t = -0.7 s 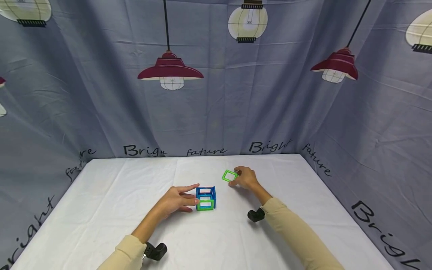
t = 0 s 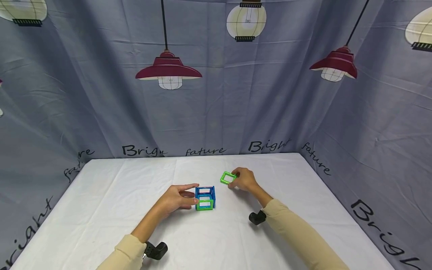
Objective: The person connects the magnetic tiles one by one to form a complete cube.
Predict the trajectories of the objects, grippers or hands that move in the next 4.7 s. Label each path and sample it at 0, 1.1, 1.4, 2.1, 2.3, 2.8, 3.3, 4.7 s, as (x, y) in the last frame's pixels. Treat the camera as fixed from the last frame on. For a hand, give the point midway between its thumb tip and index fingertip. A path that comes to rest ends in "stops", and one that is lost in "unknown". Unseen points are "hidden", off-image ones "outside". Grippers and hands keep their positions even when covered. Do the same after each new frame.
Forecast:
green square magnetic tile: (228, 178) (207, 190) stops
right hand: (236, 180) (215, 192) (214, 195) (213, 196) (213, 195) (213, 195) (214, 193) (217, 192)

